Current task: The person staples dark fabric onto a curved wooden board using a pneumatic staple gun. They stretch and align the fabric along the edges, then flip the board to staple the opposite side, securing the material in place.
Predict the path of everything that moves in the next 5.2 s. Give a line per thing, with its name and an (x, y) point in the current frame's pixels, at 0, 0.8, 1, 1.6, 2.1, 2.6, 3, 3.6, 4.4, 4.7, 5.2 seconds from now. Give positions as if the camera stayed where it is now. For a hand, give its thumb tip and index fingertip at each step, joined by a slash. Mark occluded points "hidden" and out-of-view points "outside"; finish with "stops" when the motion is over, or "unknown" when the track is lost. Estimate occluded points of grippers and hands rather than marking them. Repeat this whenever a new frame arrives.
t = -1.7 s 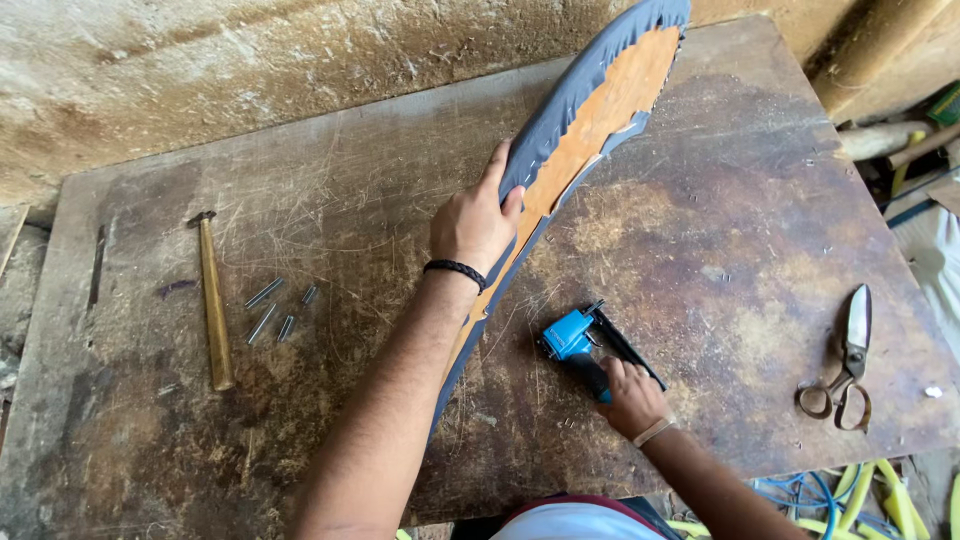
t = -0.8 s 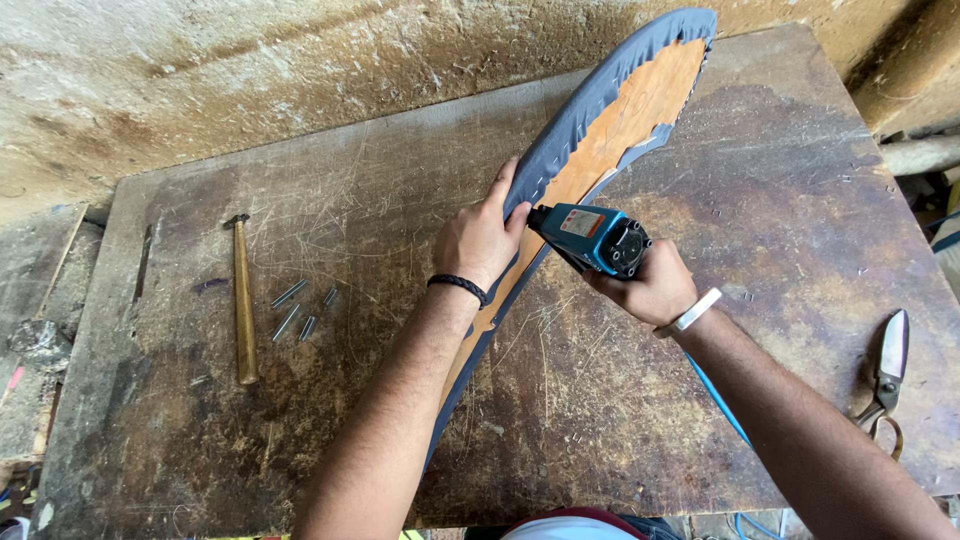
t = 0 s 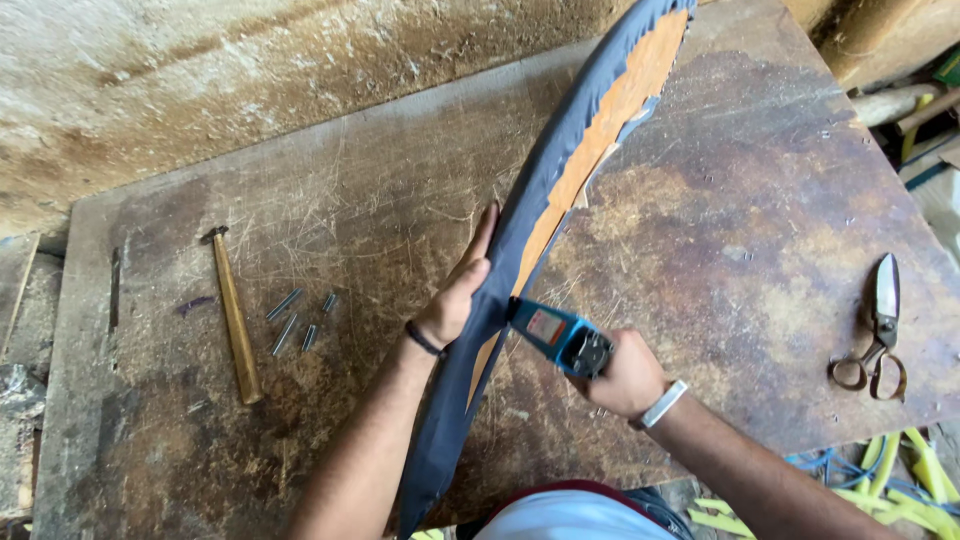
blue pneumatic staple gun: (564, 339) (584, 279) (574, 274) (671, 323) (671, 323) (671, 323) (671, 310) (540, 263) (529, 281) (541, 295) (567, 240)
long curved board upholstered in dark fabric: (531, 228) (523, 238) (519, 234) (506, 227) (489, 209) (510, 207) (515, 207) (526, 217) (529, 231) (523, 236) (523, 253)
left hand: (482, 265)/(493, 209) (497, 279)/(481, 199) (492, 282)/(473, 202) (427, 289)/(467, 261) (423, 271)/(453, 234) (485, 279)/(451, 224) (487, 275)/(454, 223) (499, 305)/(467, 261) (516, 317)/(481, 268) (506, 343)/(487, 298) (455, 354)/(494, 347)
right hand: (578, 371)/(584, 358) (575, 311)/(582, 286) (578, 315)/(590, 299) (561, 325)/(572, 307) (490, 245)/(485, 257) (515, 250)/(512, 272) (656, 347)/(685, 304) (547, 295)/(568, 284) (523, 309)/(541, 298) (530, 323)/(549, 310) (518, 300)/(520, 290)

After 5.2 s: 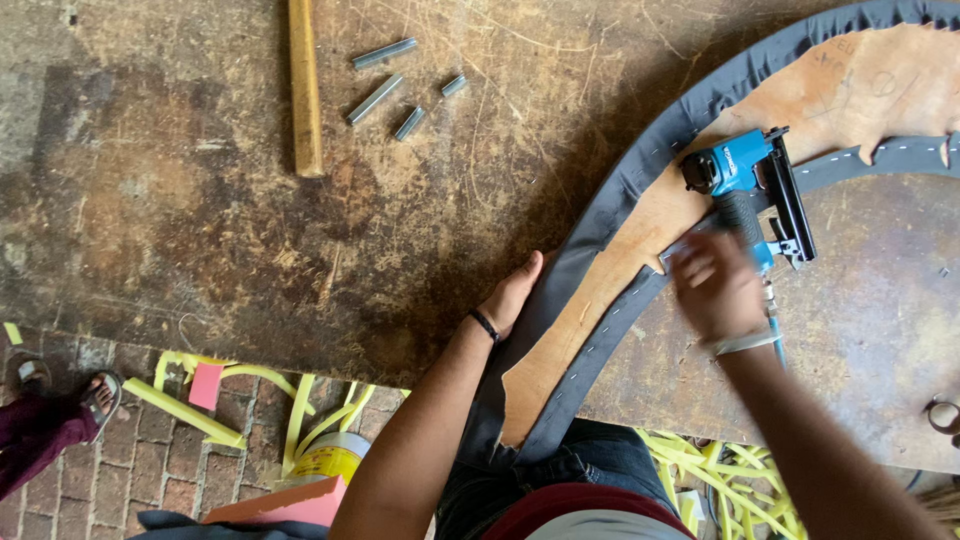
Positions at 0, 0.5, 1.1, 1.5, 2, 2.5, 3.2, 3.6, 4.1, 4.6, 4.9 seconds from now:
blue pneumatic staple gun: (746, 189) (746, 189) (746, 189) (754, 193) (647, 231) (605, 237) (718, 173) (718, 173) (718, 173) (726, 182) (747, 171)
long curved board upholstered in dark fabric: (693, 180) (683, 170) (662, 173) (685, 169) (701, 155) (686, 171) (664, 185) (658, 184) (664, 182) (663, 171) (672, 157)
left hand: (534, 253)/(567, 258) (522, 246)/(572, 252) (570, 256)/(568, 211) (592, 278)/(581, 211) (590, 273)/(577, 204) (592, 280)/(576, 204) (493, 295)/(534, 298) (501, 292)/(544, 301) (538, 277)/(556, 248) (546, 289)/(544, 229) (549, 285)/(543, 225)
right hand: (674, 245)/(676, 230) (580, 264)/(578, 296) (580, 263)/(579, 288) (714, 265)/(784, 209) (648, 273)/(669, 271) (617, 284)/(638, 285) (670, 240)/(689, 220) (517, 291)/(533, 332) (546, 307)/(567, 338) (686, 258)/(750, 211) (730, 234)/(785, 192)

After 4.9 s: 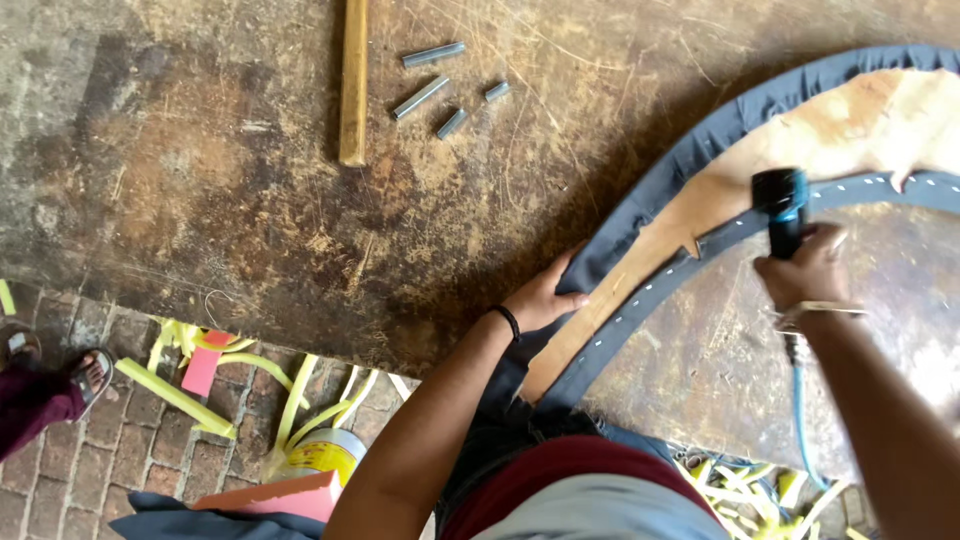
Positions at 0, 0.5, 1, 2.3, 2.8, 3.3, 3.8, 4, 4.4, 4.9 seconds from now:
blue pneumatic staple gun: (783, 213) (626, 264) (598, 286) (540, 330) (525, 341) (626, 332) (748, 319) (757, 312) (879, 436) (879, 436)
long curved board upholstered in dark fabric: (714, 195) (710, 197) (703, 192) (685, 190) (677, 200) (664, 199) (768, 175) (792, 143) (820, 164) outside
left hand: (588, 306)/(582, 249) (584, 301)/(579, 239) (576, 310)/(570, 245) (519, 348)/(533, 294) (483, 305)/(521, 304) (476, 299)/(525, 302) (481, 309)/(514, 313) (503, 307)/(482, 287) (538, 279)/(491, 261) (531, 245)/(494, 215)
right hand: (758, 270)/(809, 236) (633, 314)/(644, 305) (615, 334)/(630, 331) (565, 375)/(574, 354) (545, 397)/(557, 376) (616, 378)/(631, 364) (734, 361)/(773, 327) (730, 342)/(768, 301) (745, 303)/(759, 284) outside

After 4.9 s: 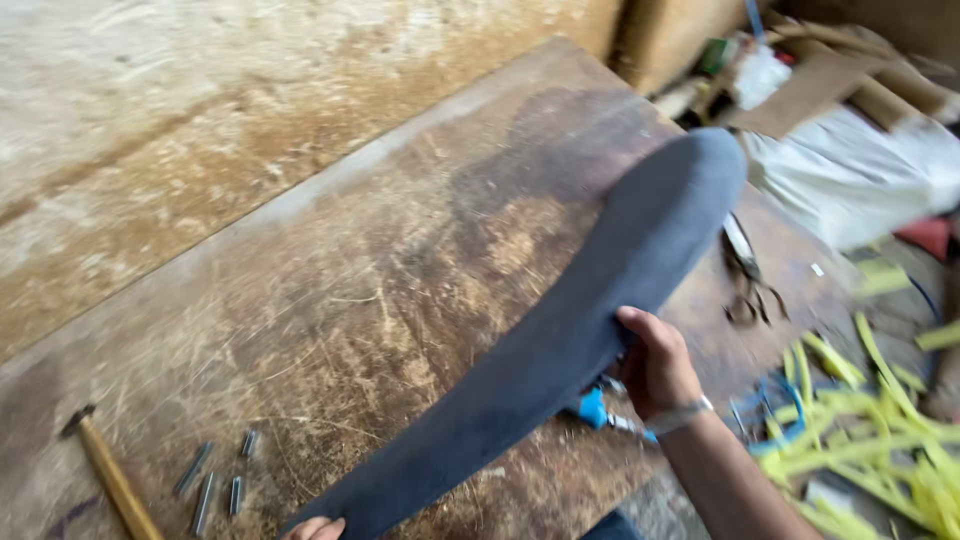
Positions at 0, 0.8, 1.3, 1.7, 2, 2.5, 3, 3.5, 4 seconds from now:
blue pneumatic staple gun: (597, 408) (597, 408) (597, 408) (597, 408) (597, 408) (597, 408) (597, 408) (588, 306) (658, 207)
long curved board upholstered in dark fabric: (570, 337) outside outside outside outside outside outside hidden hidden
short curved plywood panel with loose dark fabric: outside outside outside outside outside outside (462, 477) (455, 467) (553, 413)
left hand: (347, 488)/(310, 496) (693, 519)/(737, 473) outside outside outside outside outside/(313, 529) (301, 506)/(305, 505) (389, 486)/(364, 487)
right hand: (630, 313)/(607, 312) outside outside outside outside outside (335, 536)/(334, 465) (578, 330)/(596, 302) (683, 311)/(695, 297)

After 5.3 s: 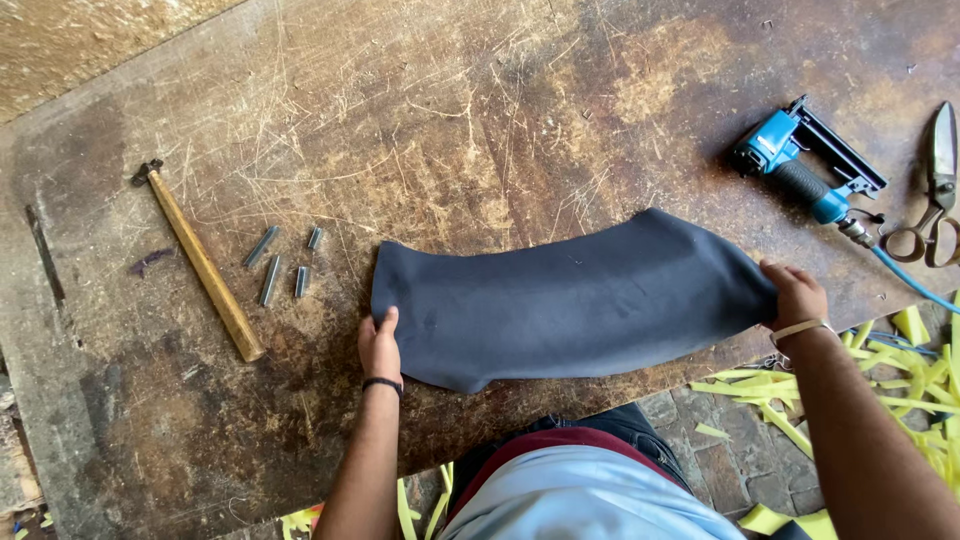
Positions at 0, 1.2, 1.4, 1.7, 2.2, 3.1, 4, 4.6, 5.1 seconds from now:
short curved plywood panel with loose dark fabric: (570, 307) (549, 260) (535, 272) (541, 283) (526, 301) (535, 301) (534, 300) (538, 296) (541, 304)
left hand: (393, 313)/(387, 316) (308, 293)/(328, 281) (357, 320)/(355, 304) (374, 338)/(364, 326) (389, 339)/(361, 320) (387, 355)/(375, 322) (389, 343)/(377, 311) (379, 348)/(364, 315) (384, 351)/(374, 321)
right hand: (765, 269)/(766, 275) (831, 231)/(820, 231) (770, 243)/(753, 252) (727, 276)/(746, 271) (663, 263)/(670, 256) (703, 294)/(706, 293) (724, 282)/(727, 281) (722, 300)/(710, 282) (704, 310)/(695, 303)

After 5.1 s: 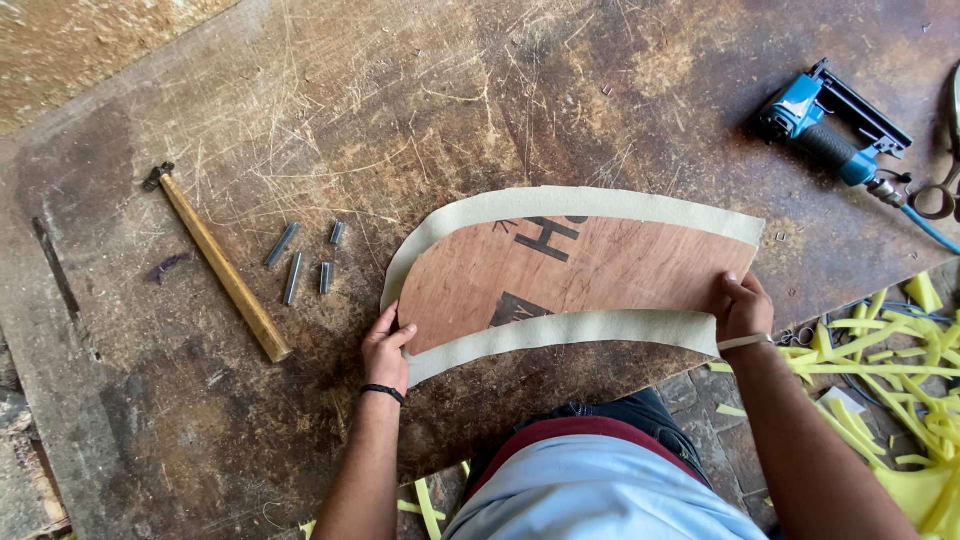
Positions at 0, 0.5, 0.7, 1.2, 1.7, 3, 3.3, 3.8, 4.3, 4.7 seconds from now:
blue pneumatic staple gun: (821, 126) (821, 126) (821, 126) (821, 126) (821, 126) (821, 126) (821, 126) (818, 123) (734, 207) (717, 198)
short curved plywood panel with loose dark fabric: (570, 270) (568, 264) (547, 246) (550, 230) (555, 223) (532, 235) (530, 234) (529, 237) (519, 232) (514, 237)
left hand: (409, 326)/(396, 297) (409, 322)/(394, 294) (406, 322)/(387, 298) (635, 240)/(626, 204) (658, 177)/(638, 179) (666, 198)/(638, 185) (682, 200)/(638, 189) (672, 191)/(646, 186) (665, 183)/(652, 180) (664, 179)/(652, 176)
right hand: (727, 272)/(717, 266) (713, 267)/(715, 272) (691, 226)/(693, 230) (722, 215)/(733, 207) (713, 195)/(717, 187) (659, 200)/(663, 213) (659, 190)/(656, 200) (820, 155)/(838, 104) (727, 216)/(722, 216) (703, 198)/(708, 209)

